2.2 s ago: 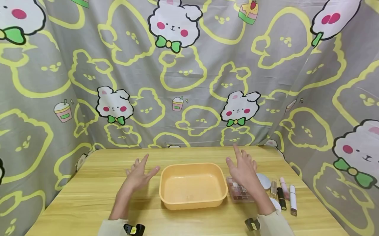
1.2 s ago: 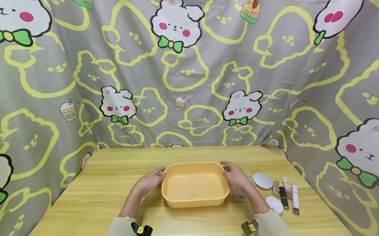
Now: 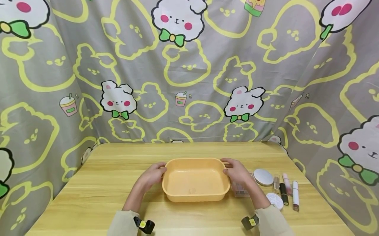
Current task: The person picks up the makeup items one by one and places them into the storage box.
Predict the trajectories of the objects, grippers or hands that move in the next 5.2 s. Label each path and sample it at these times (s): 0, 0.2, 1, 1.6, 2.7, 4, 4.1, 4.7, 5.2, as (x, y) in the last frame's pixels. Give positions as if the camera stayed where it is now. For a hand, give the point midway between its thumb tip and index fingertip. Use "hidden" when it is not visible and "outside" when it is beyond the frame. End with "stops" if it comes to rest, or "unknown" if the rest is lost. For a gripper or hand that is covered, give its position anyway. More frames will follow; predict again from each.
right hand: (222, 166) (222, 166) (223, 166) (223, 166) (240, 166) (241, 181) (241, 183) (238, 182) (237, 181)

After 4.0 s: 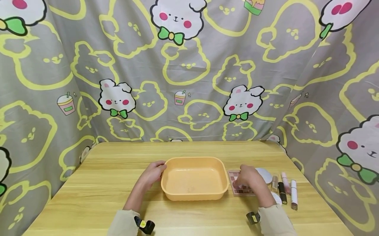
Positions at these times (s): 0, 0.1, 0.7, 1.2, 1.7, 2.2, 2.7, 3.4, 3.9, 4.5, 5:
eyeshadow palette: (243, 183) (243, 183) (242, 183) (241, 183) (241, 183) (242, 184) (242, 184) (242, 182) (241, 178) (241, 175) (241, 174)
right hand: (240, 180) (240, 182) (237, 181) (236, 180) (239, 179) (238, 185) (238, 185) (240, 176) (247, 170) (248, 166) (246, 164)

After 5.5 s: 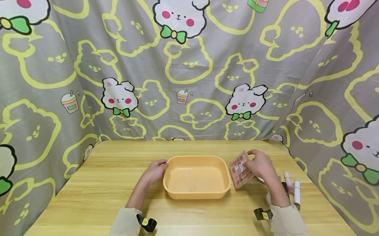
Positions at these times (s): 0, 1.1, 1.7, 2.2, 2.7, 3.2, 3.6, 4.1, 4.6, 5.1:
eyeshadow palette: (242, 169) (234, 160) (222, 165) (214, 170) (206, 173) (202, 174) (202, 176) (203, 177) (200, 177) (192, 177)
right hand: (248, 159) (241, 150) (228, 156) (220, 160) (211, 164) (207, 164) (209, 167) (212, 172) (210, 173) (203, 172)

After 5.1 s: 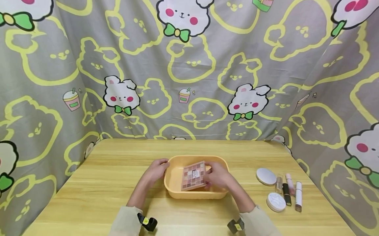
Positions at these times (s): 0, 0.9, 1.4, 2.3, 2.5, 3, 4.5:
eyeshadow palette: (194, 176) (186, 177) stops
right hand: (204, 172) (198, 175) (196, 175) (196, 177) (196, 178) (197, 178) (200, 173)

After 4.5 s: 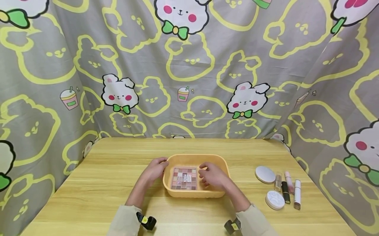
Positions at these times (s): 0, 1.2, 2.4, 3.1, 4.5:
right hand: (199, 171) (215, 158) (233, 151) (247, 151) (260, 162)

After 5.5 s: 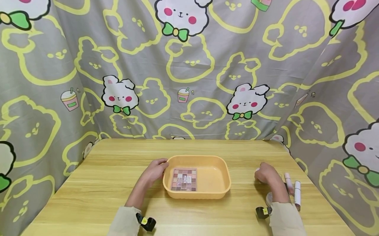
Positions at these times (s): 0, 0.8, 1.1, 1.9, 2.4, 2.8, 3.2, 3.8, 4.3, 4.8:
round silver compact: hidden (257, 174) (254, 175) (253, 175) (253, 173) (252, 169) (251, 164) (248, 160) (244, 158) (238, 158)

